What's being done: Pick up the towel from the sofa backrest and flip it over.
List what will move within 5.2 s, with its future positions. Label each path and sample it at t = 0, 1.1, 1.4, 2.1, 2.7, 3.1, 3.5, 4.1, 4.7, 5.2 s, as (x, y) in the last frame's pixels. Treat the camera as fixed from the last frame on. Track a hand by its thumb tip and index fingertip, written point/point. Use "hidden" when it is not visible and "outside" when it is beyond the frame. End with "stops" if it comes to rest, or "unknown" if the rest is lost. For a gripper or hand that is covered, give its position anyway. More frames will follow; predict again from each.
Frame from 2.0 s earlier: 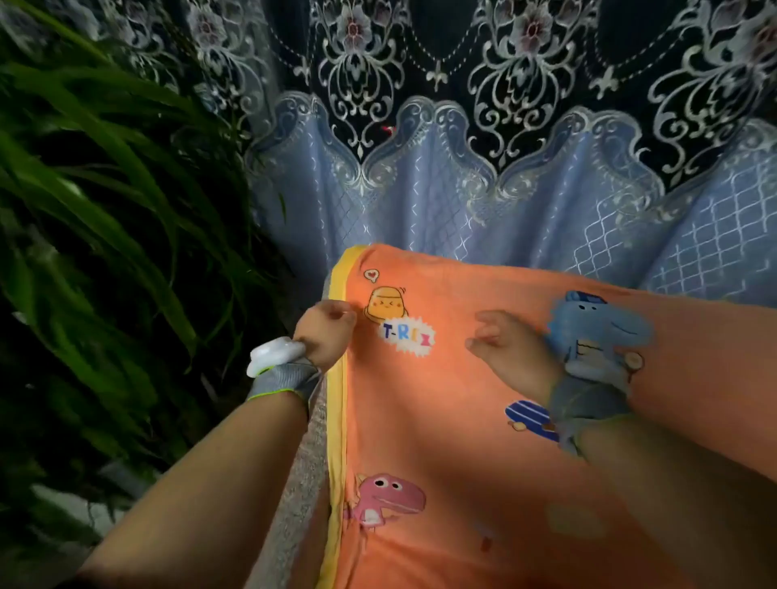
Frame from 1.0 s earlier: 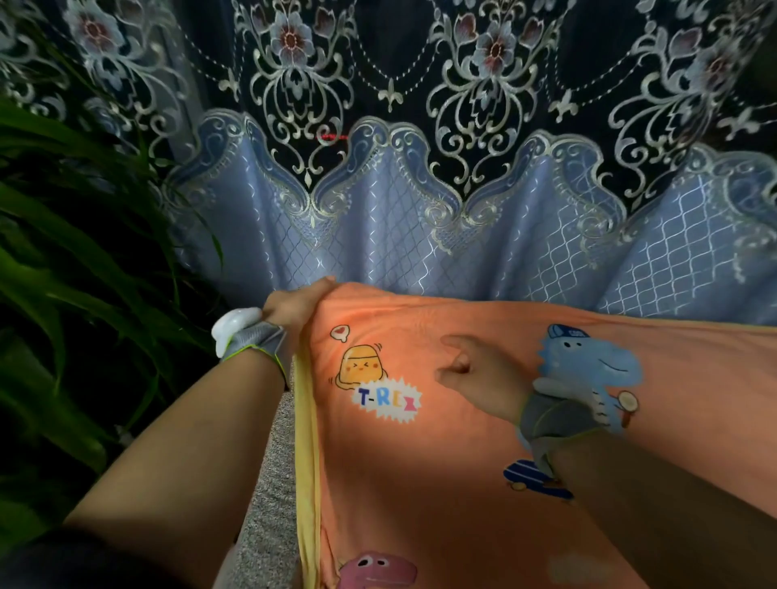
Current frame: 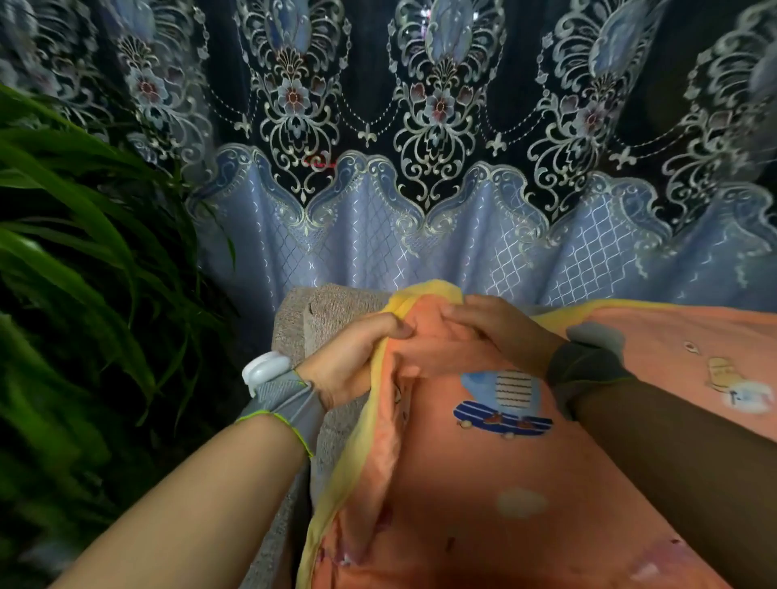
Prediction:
orange dinosaur towel with yellow trim: (534, 468) outside outside outside outside outside outside outside outside outside
left hand: (415, 343)/(417, 339) outside outside outside outside outside outside outside outside outside
right hand: (437, 306)/(448, 330) outside outside (383, 582)/outside outside outside outside outside outside outside/(669, 585)

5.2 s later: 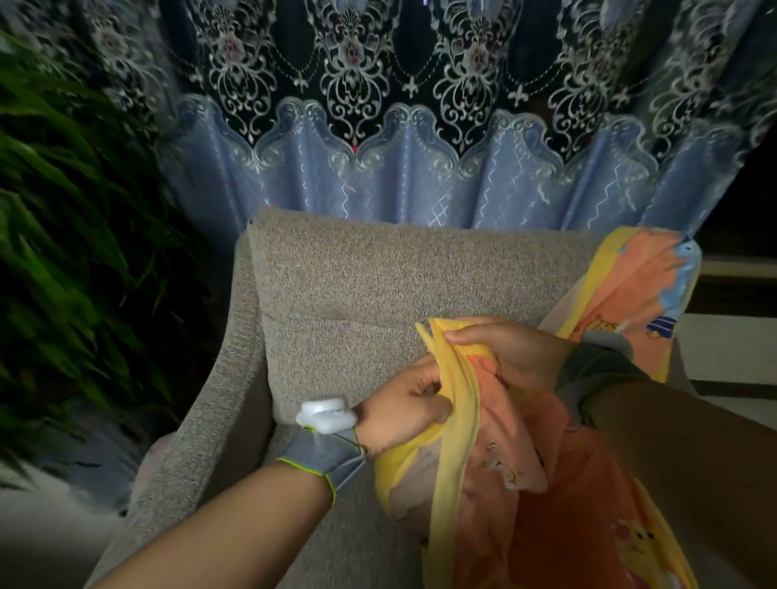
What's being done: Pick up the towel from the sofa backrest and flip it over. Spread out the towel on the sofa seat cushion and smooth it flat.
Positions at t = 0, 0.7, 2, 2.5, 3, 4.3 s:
orange dinosaur towel with yellow trim: (540, 455) (521, 477) (524, 509) (502, 493) (354, 501) (366, 571)
left hand: (446, 413)/(476, 395) (418, 358)/(424, 376) (434, 393)/(422, 401) (359, 371)/(356, 392) (233, 333)/(228, 368) (275, 503)/(275, 495)
right hand: (439, 343)/(424, 330) (430, 362)/(426, 363) (420, 390)/(428, 385) (426, 447)/(422, 433) (311, 463)/(308, 457) (339, 560)/(342, 547)

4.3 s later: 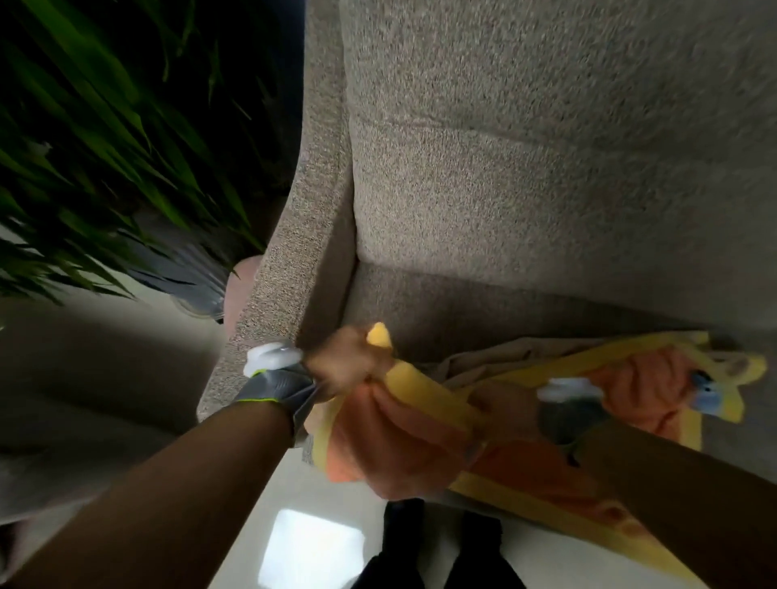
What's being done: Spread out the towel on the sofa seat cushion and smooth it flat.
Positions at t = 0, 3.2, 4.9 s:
orange dinosaur towel with yellow trim: (510, 449) (516, 444) (499, 417)
left hand: (400, 363)/(400, 355) (472, 460)/(449, 458) unknown
right hand: (465, 423)/(461, 407) (489, 384)/(490, 387) (536, 392)/(536, 389)

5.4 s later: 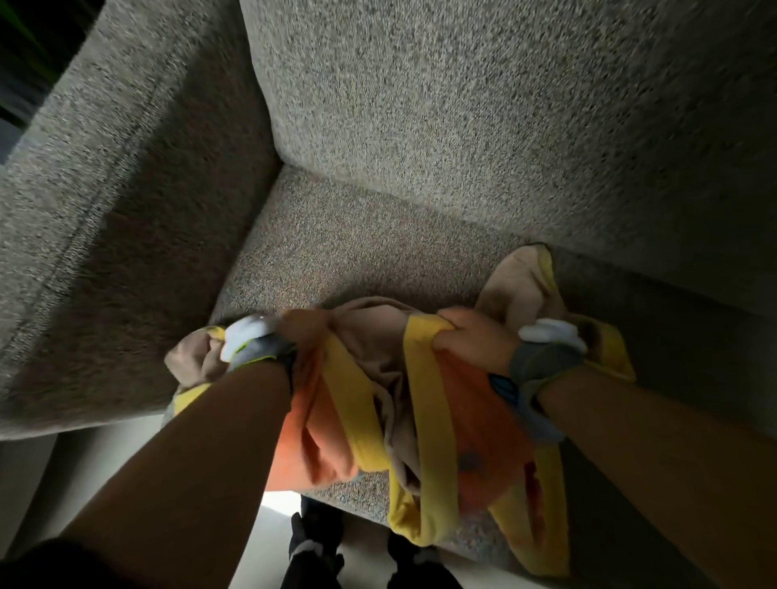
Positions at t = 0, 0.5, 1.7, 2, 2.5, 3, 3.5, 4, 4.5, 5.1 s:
orange dinosaur towel with yellow trim: (413, 407) (395, 405) (403, 382) (397, 371) (401, 376) (392, 397) (386, 404) (439, 358) hidden hidden
right hand: (427, 334)/(435, 340) (425, 315)/(428, 312) (454, 372)/(474, 399) (421, 339)/(427, 305) (413, 357)/(408, 347) (457, 369)/(471, 366) (422, 399)/(425, 377) (572, 295)/(565, 254) unknown

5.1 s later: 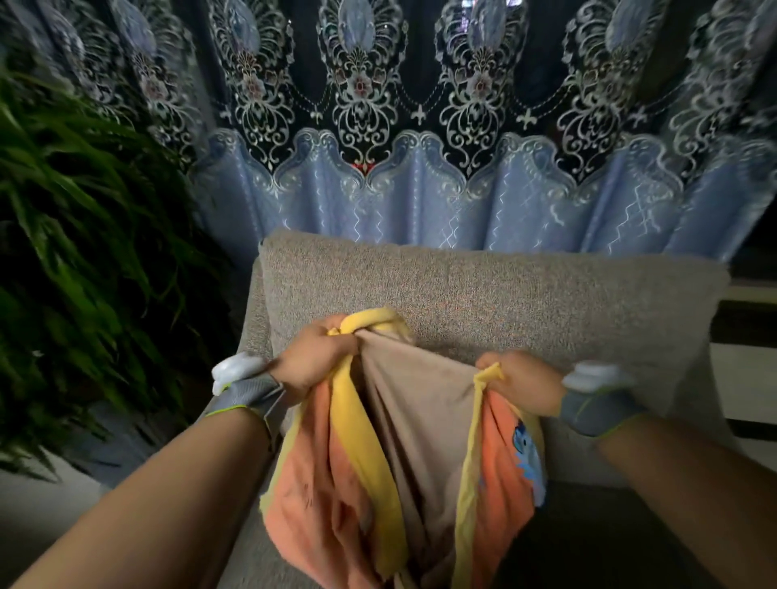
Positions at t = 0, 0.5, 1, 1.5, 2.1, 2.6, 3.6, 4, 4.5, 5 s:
orange dinosaur towel with yellow trim: (407, 461) (384, 452) (363, 481) (336, 477) (337, 497) (355, 454) (373, 463) (364, 446) (383, 435) (397, 439)
left hand: (357, 351)/(369, 339) (357, 351)/(371, 341) (340, 375)/(353, 371) (297, 396)/(307, 392) (353, 395)/(349, 410) (336, 360)/(342, 355) (325, 332)/(325, 362) (323, 370)/(313, 372) (405, 336)/(390, 317) (395, 331)/(385, 336)
right hand: (485, 380)/(478, 390) (458, 330)/(455, 341) (380, 428)/(357, 391) (382, 359)/(378, 352) (376, 444)/(338, 428) (386, 354)/(372, 363) (421, 303)/(417, 308) (442, 300)/(451, 309) (389, 307)/(393, 312) (393, 315)/(396, 309)

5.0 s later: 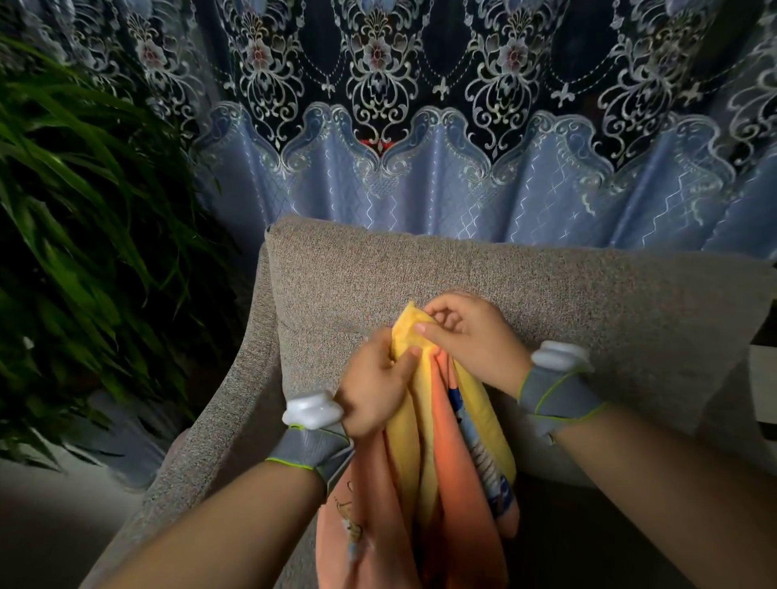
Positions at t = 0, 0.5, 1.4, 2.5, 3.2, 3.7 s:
orange dinosaur towel with yellow trim: (419, 468) (406, 469) (415, 483) (407, 472) (416, 456) (399, 476)
left hand: (417, 342)/(405, 347) (425, 342)/(417, 343) (343, 342)/(332, 346) (404, 371)/(394, 367) (404, 346)/(394, 349) (380, 329)/(379, 344)
right hand: (416, 325)/(419, 318) (413, 318)/(406, 314) (480, 323)/(488, 340) (408, 375)/(412, 374) (415, 357)/(422, 361) (423, 342)/(439, 352)

